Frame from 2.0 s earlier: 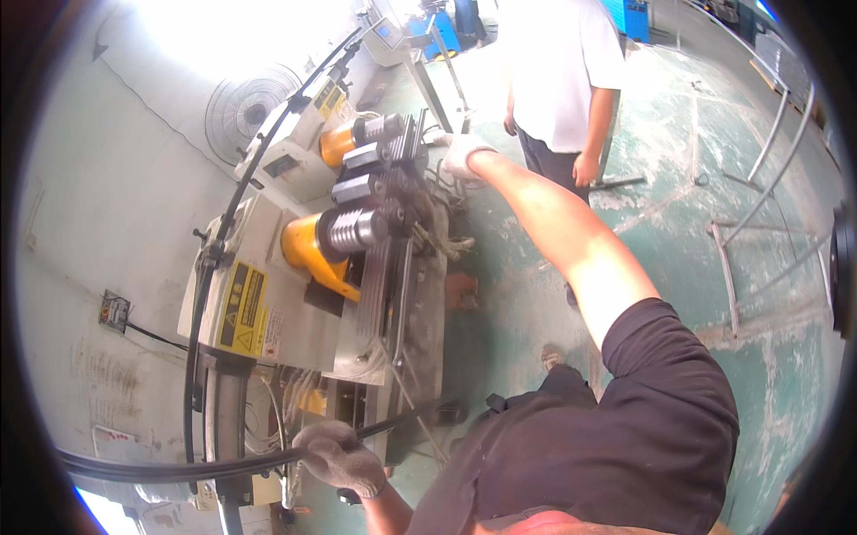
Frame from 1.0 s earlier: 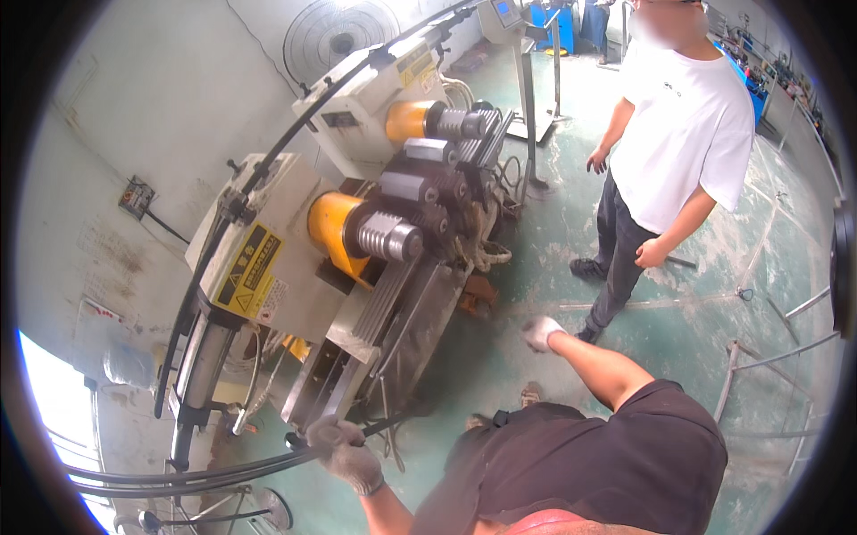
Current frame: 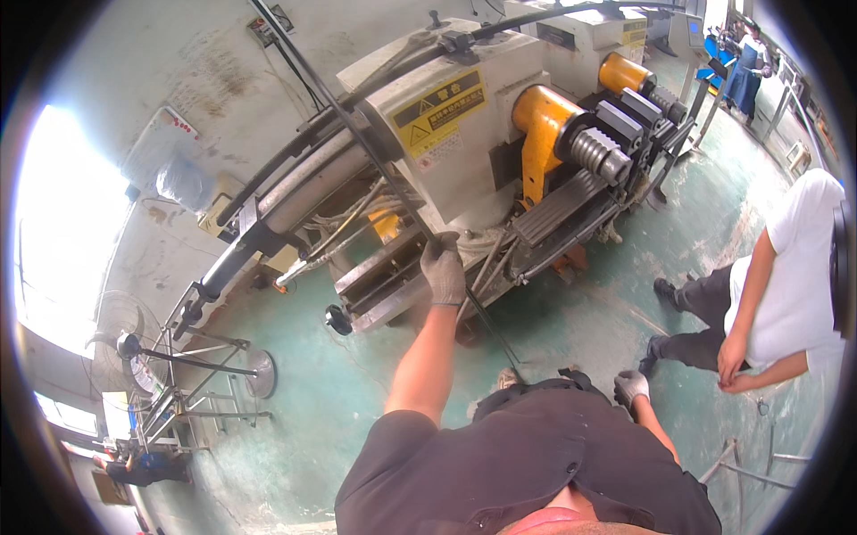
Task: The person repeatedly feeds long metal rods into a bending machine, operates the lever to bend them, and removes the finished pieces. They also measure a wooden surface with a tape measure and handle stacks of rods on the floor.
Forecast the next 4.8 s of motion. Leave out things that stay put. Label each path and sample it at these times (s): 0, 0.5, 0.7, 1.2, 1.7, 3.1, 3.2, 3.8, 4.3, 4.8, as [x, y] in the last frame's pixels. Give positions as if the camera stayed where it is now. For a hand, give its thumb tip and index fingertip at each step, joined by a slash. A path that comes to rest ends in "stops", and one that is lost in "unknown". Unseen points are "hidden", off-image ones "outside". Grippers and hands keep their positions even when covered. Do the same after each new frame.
left hand: [447, 232]/[454, 236] [454, 230]/[458, 232] [449, 240]/[448, 233] [480, 342]/[481, 349] [623, 322]/[620, 318] [672, 527]/[671, 526] [668, 534]/[668, 533] outside outside outside
right hand: [615, 378]/[614, 374] [611, 388]/[609, 385] [611, 392]/[612, 391] [598, 392]/[598, 390] [635, 404]/[632, 403] outside outside outside outside outside

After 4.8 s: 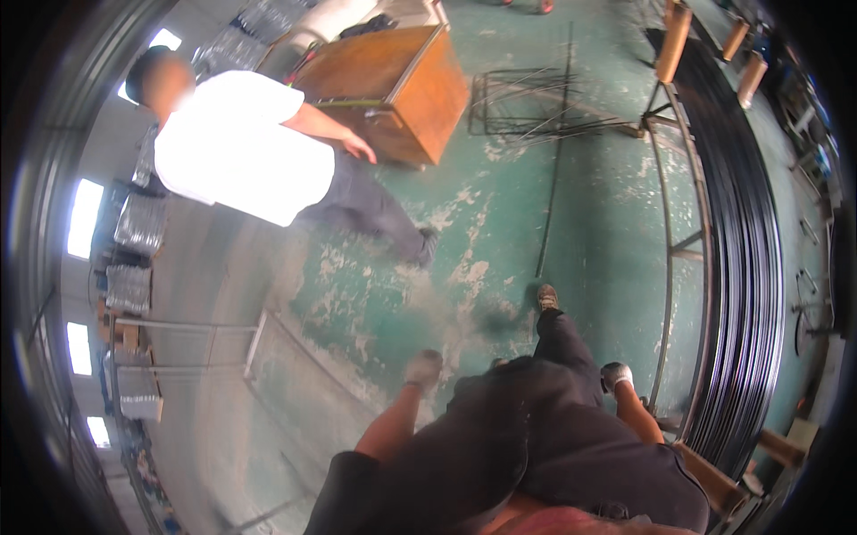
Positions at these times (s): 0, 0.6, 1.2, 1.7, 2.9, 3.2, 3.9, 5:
green tape measure: hidden [286, 86] [286, 86] [286, 86] [337, 220] [376, 298] [548, 510] outside
left hand: [437, 361]/[440, 363] [439, 253]/[436, 253] [347, 233]/[347, 237] [315, 202]/[314, 210] [320, 231]/[336, 245] [363, 299]/[377, 321] [540, 501]/[550, 488] outside
right hand: [600, 368]/[599, 372] [502, 158]/[504, 156] [335, 101]/[344, 98] [287, 97]/[298, 84] [349, 215]/[333, 230] [376, 298]/[382, 305] outside outside

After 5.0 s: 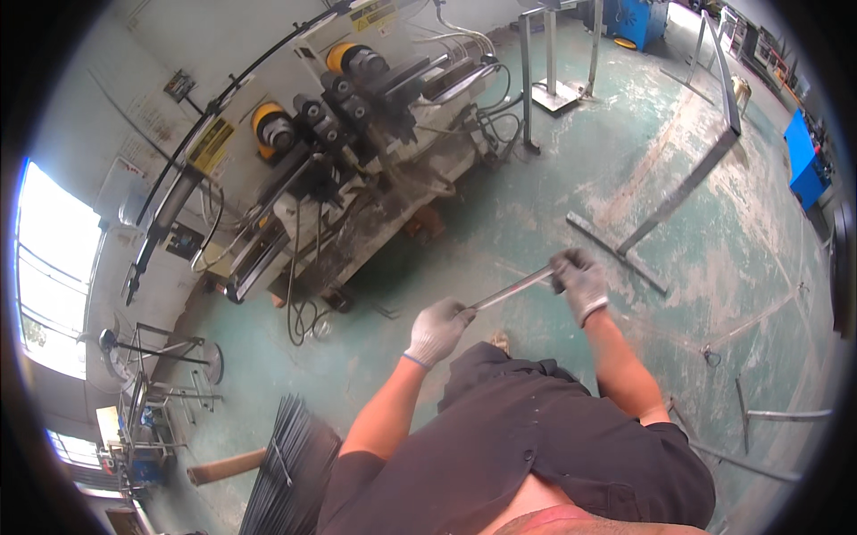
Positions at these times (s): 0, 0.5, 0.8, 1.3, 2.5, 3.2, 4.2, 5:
green tape measure: [459, 317] [448, 80] hidden hidden hidden hidden hidden [400, 65]
left hand: [472, 315]/[463, 312] [456, 104]/[449, 98] [418, 71]/[410, 68] [414, 71]/[407, 70] [398, 73]/[388, 64] [403, 186]/[403, 189] [340, 288]/[346, 294] [368, 247]/[371, 250]
right hand: [555, 254]/[556, 258] [512, 99]/[513, 102] [442, 8]/[444, 9] outside [360, 6]/[358, 3] outside [218, 116]/[215, 116] [365, 14]/[359, 13]

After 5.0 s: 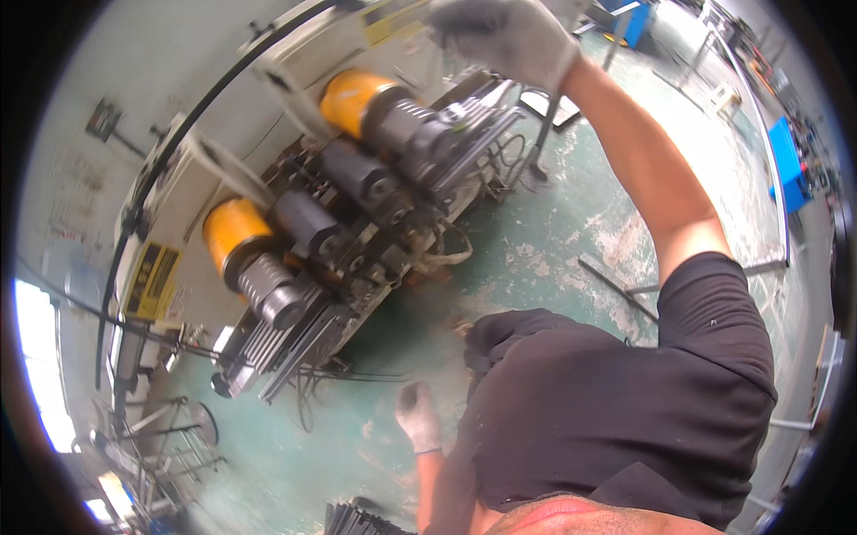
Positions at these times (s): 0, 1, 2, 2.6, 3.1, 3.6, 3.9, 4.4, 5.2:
metal hex key: [449, 27] [663, 87] [593, 18] [597, 35] [597, 41] [598, 40] [599, 38] [600, 36] [599, 43]
left hand: [421, 385]/[422, 384] [613, 96]/[608, 103] [605, 27]/[599, 37] [612, 21]/[606, 31] [615, 22]/[605, 30] [614, 21]/[605, 28] [614, 23]/[606, 31] [614, 26]/[606, 32] [616, 34]/[609, 34]
right hand: [455, 34]/[434, 25] [669, 92]/[664, 95] [595, 15]/[591, 19] [596, 31]/[596, 36] [598, 37]/[599, 40] [597, 36]/[598, 39] [601, 35]/[600, 37] [600, 33]/[596, 35] [602, 42]/[602, 41]

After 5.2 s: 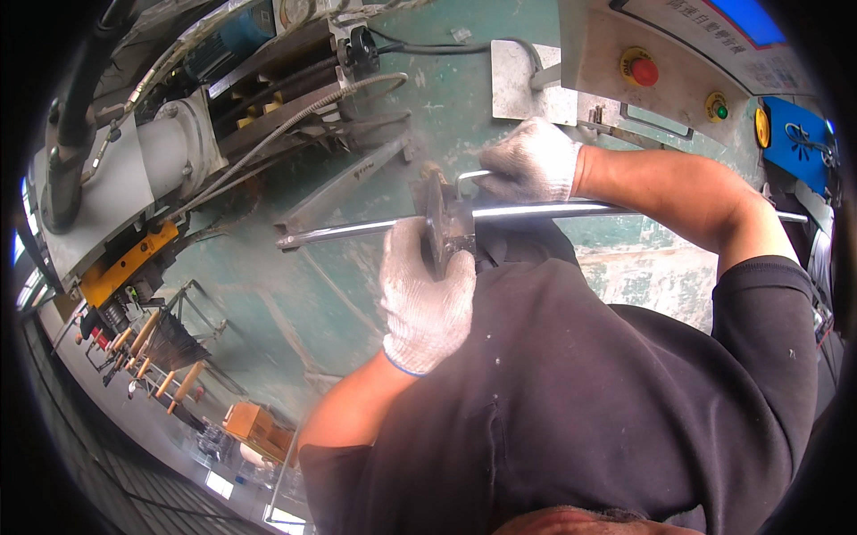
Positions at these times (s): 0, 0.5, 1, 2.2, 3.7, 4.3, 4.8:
green tape measure: [133, 294] [133, 294] [133, 294] [133, 294] [133, 294] [134, 279] [151, 313]
metal hex key: [475, 174] [488, 165] [436, 168] [347, 148] hidden hidden hidden
dark metal stop block: [446, 225] [451, 225] [450, 214] [333, 234] [312, 264] stops
left hand: [450, 253]/[440, 228] [449, 261]/[442, 231] [441, 265]/[433, 228] [350, 262]/[341, 234] [164, 309]/[147, 300] [140, 283]/[128, 266] [158, 313]/[146, 298]
right hand: [487, 179]/[503, 171] [502, 165]/[511, 156] [381, 169]/[385, 162] [345, 163]/[362, 155] [181, 300]/[167, 284] [140, 285]/[138, 263] [148, 301]/[151, 294]

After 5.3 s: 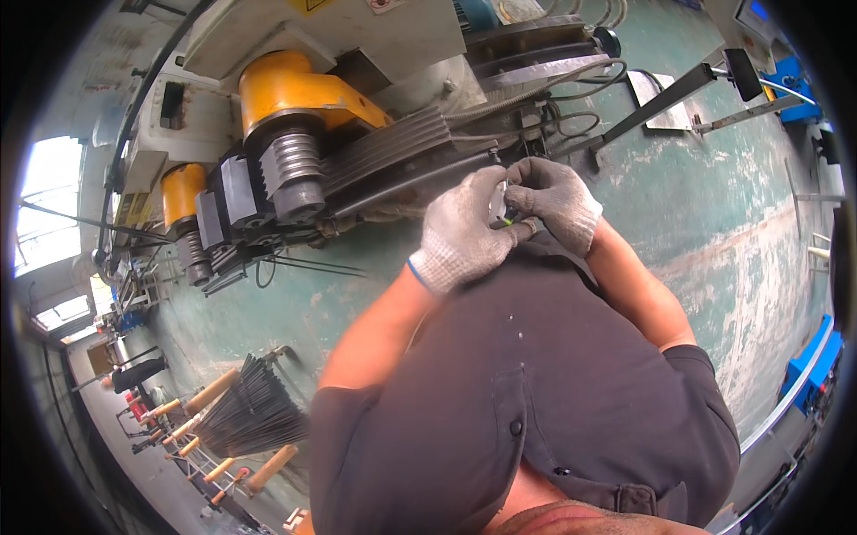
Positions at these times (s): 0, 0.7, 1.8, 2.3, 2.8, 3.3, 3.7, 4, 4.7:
green tape measure: [502, 207] [358, 244] [320, 217] [320, 214] stops
left hand: [520, 231]/[505, 174] [362, 247]/[355, 238] [335, 198]/[311, 213] [336, 197]/[316, 204] [341, 195]/[315, 205] [342, 193]/[313, 207] [338, 194]/[307, 207] [340, 194]/[311, 207] [336, 193]/[314, 203]
right hand: [505, 193]/[509, 192] [758, 133]/[752, 140] [679, 83]/[669, 83] [690, 89]/[677, 84] [689, 86]/[677, 82] [689, 88]/[675, 83] [686, 85]/[675, 82] [669, 83]/[657, 80] [664, 85]/[649, 81]

